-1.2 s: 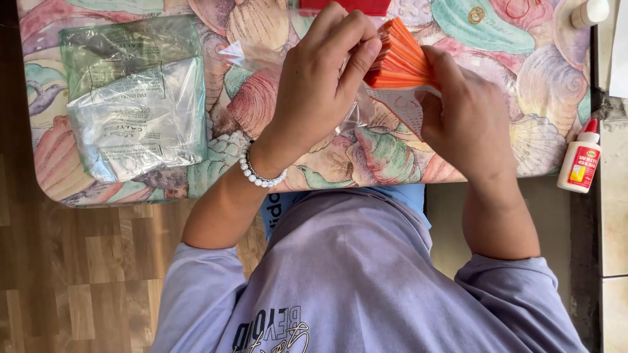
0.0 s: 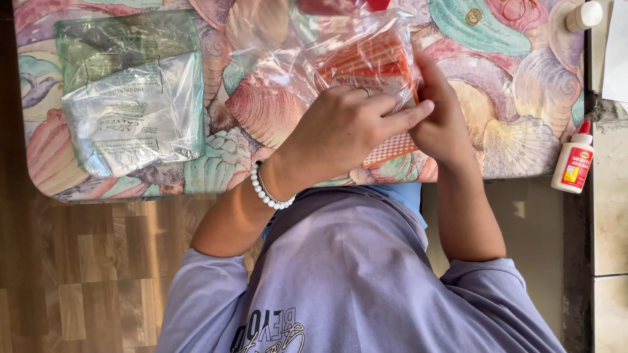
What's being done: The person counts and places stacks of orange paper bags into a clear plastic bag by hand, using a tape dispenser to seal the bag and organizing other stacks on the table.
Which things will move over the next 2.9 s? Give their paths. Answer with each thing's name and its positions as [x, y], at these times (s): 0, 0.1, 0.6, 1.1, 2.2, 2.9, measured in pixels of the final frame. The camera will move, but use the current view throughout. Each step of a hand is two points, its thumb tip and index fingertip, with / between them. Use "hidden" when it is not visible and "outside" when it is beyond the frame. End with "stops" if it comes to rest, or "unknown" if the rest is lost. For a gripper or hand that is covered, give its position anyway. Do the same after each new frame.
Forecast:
stack of orange paper bags: [371, 78] [372, 78] [358, 79] [336, 91] [371, 86] [375, 93]
clear plastic bag: [319, 57] [318, 50] [306, 72] [278, 98] [325, 78] [317, 83]
left hand: [386, 119]/[427, 104] [383, 130]/[420, 117] [378, 211]/[402, 150] [395, 159]/[419, 97] [317, 133]/[275, 81] [350, 116]/[334, 92]
right hand: [399, 103]/[403, 68] [394, 110]/[427, 34] [375, 117]/[399, 75] [379, 126]/[377, 118] [373, 114]/[394, 88] [402, 116]/[426, 67]

